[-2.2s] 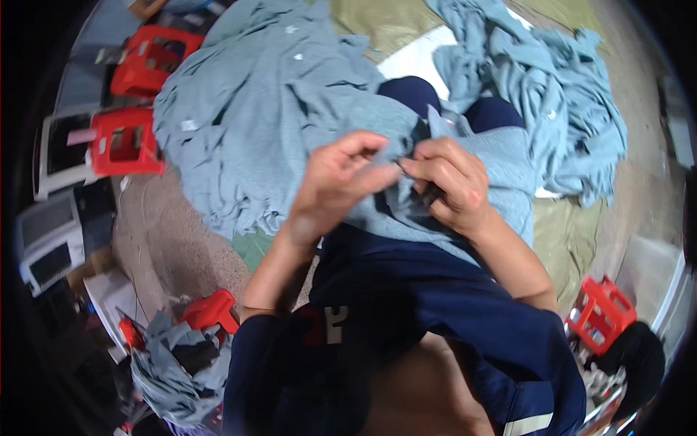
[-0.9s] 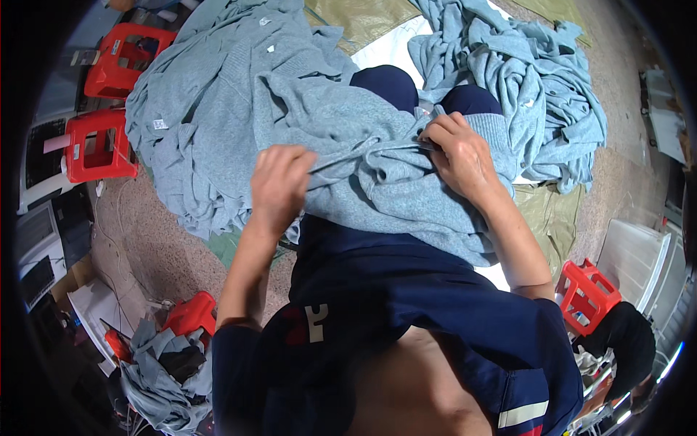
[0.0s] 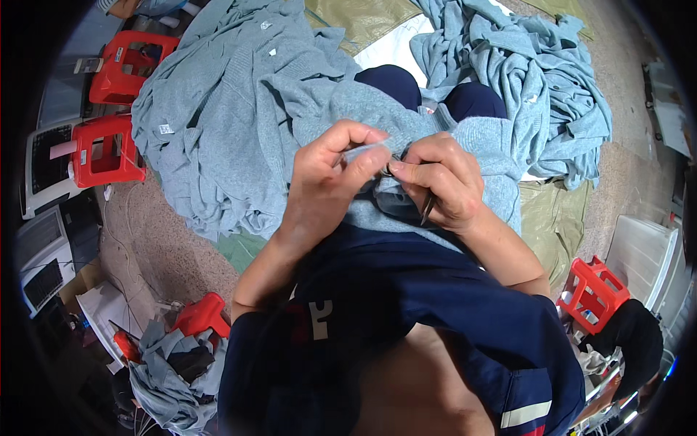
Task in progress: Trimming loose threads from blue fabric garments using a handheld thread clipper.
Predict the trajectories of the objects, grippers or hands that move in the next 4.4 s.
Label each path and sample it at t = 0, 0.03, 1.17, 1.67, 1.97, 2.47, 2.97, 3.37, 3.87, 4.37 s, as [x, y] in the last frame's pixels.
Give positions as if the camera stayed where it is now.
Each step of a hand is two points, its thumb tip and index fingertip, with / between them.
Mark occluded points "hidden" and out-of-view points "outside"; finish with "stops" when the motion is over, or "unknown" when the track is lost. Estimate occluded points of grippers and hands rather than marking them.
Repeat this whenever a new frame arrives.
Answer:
black thread clipper: [427, 207] [425, 208] [426, 166] [510, 129] [534, 119] [556, 111] [417, 166] [460, 159] [475, 174] [492, 167]
blue knit cardigan: [414, 163] [414, 164] [397, 161] hidden hidden hidden hidden hidden hidden hidden
blue knit cardigan: [223, 120] [223, 120] [223, 120] [228, 134] [234, 123] [272, 136] [296, 134] [302, 137] [328, 135] [323, 152]
left hand: [387, 153]/[382, 143] [389, 157]/[382, 146] [367, 163]/[354, 149] [193, 122]/[182, 121] [169, 111]/[167, 109] [442, 122]/[446, 120] [331, 185]/[325, 164] [331, 199]/[328, 191] [317, 204]/[315, 197] [298, 202]/[297, 198]
right hand: [400, 170]/[401, 166] [400, 170]/[400, 166] [419, 152]/[420, 142] unknown

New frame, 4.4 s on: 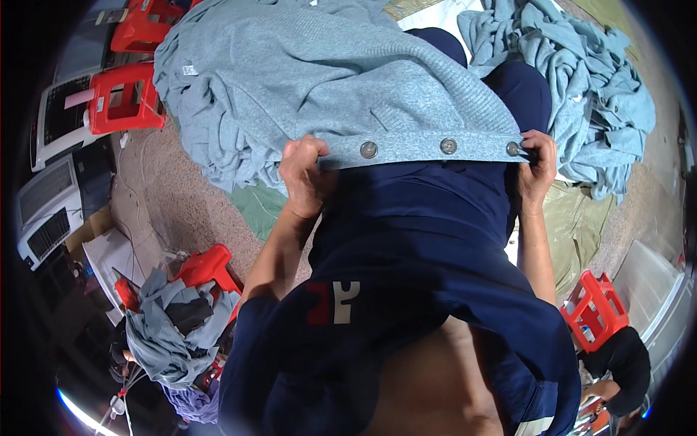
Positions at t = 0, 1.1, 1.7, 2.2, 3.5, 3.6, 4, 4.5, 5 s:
black thread clipper: [530, 155] hidden hidden hidden hidden hidden hidden hidden [425, 155]
blue knit cardigan: [359, 104] [308, 96] [382, 106] [530, 135] [457, 133] [439, 119] [446, 114] [467, 113] [449, 85]
left hand: [323, 156]/[323, 151] [332, 165]/[322, 148] [272, 122]/[252, 116] [360, 16]/outside [439, 119]/[432, 111] [408, 105]/[403, 101] [369, 68]/[376, 59] [386, 172]/[392, 161] [391, 163]/[398, 143]
right hand: [525, 152]/[528, 141] [347, 155]/[321, 148] unknown

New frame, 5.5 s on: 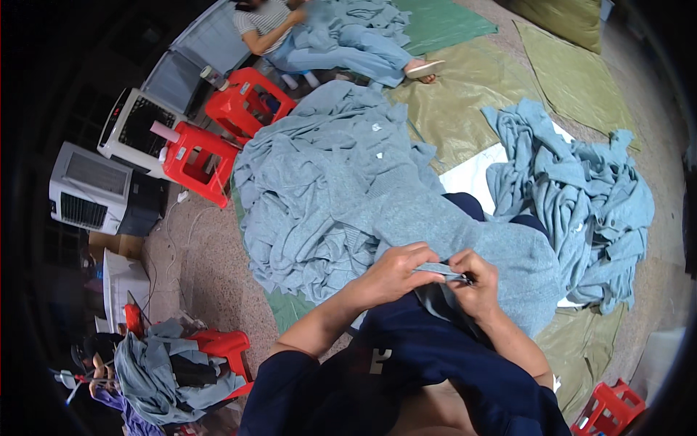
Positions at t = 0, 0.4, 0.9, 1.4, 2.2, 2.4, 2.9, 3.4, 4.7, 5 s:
black thread clipper: [466, 279] [484, 285] hidden hidden [472, 307] [464, 311] [473, 291] [476, 269] [457, 289] [462, 295]
blue knit cardigan: [468, 251] [473, 266] [465, 265] [457, 268] [482, 259] [480, 256] [474, 253] [464, 261] stops
left hand: [440, 282]/[438, 266] [460, 269]/[460, 263] [372, 247]/[373, 241] [353, 228]/[366, 227] [462, 258]/[463, 256] [454, 279]/[454, 262] [451, 283]/[448, 267] [428, 256]/[434, 248] [444, 292]/[443, 273] [441, 290]/[435, 273]
right hand: [447, 280]/[459, 273] [478, 275]/[482, 271] [466, 287]/[471, 273] [479, 294]/[479, 281] [468, 282]/[472, 277] [463, 285]/[466, 281] [458, 280]/[465, 272] [469, 269]/[474, 255] [447, 282]/[455, 271] [447, 285]/[459, 280]

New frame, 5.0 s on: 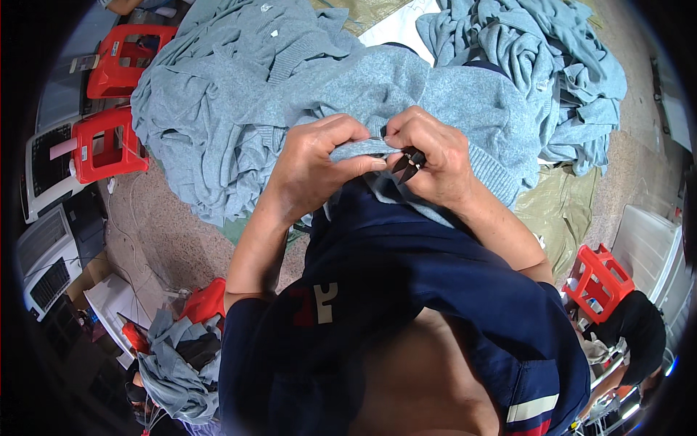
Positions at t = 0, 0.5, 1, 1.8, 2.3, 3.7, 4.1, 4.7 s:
black thread clipper: [409, 163] [415, 176] [416, 132] [429, 213] [424, 168] hidden hidden [507, 124]
blue knit cardigan: [403, 109] [404, 109] [405, 118] [404, 112] [404, 108] hidden [588, 31] hidden
blue knit cardigan: hidden hidden hidden hidden hidden [237, 118] [250, 99] [363, 84]
left hand: [378, 163]/[362, 141] [386, 164]/[366, 154] [342, 129]/[348, 115] [375, 133]/[382, 124] [391, 173]/[383, 137] [268, 132]/[261, 127] [263, 112]/[259, 107] [378, 154]/[383, 130]
right hand: [385, 154]/[399, 144] [394, 157]/[414, 154] [413, 140]/[419, 134] [401, 159]/[398, 149] [395, 158]/[394, 138] unknown

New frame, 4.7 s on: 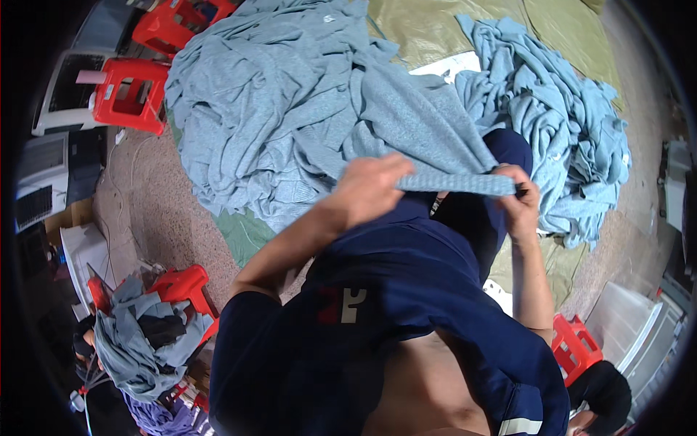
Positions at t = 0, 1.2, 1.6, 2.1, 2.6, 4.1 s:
black thread clipper: [519, 191] [482, 232] [470, 221] [573, 280] [522, 257] [462, 218]
blue knit cardigan: [408, 125] [435, 166] [433, 172] [483, 194] [470, 175] [442, 155]
left hand: [402, 191]/[412, 171] [454, 285]/[465, 282] [406, 230]/[393, 202] [274, 112]/[281, 94] [295, 91]/[293, 81] [321, 116]/[315, 109]
right hand: [495, 189]/[494, 182] [466, 232]/[467, 225] [458, 221]/[475, 212] [578, 260]/[583, 267] [516, 239]/[537, 234] [462, 214]/[464, 198]

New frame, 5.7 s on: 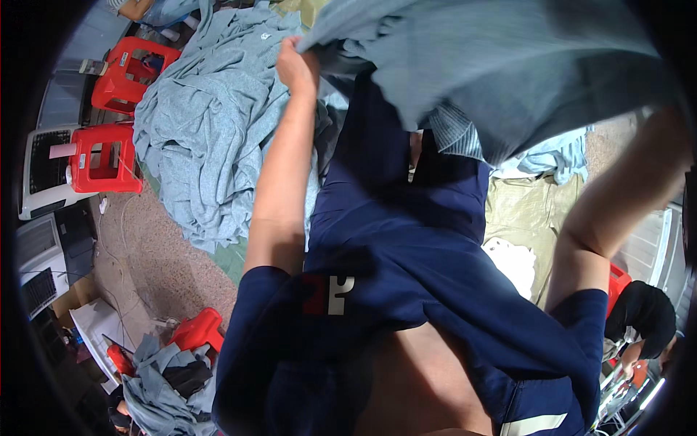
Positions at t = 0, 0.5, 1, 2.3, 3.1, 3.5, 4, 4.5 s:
black thread clipper: hidden hidden hidden hidden [428, 97] [398, 167] [397, 165] [407, 143]
blue knit cardigan: [490, 65] [520, 59] [485, 107] [404, 118] [394, 140] [395, 121] [399, 112] [398, 110]

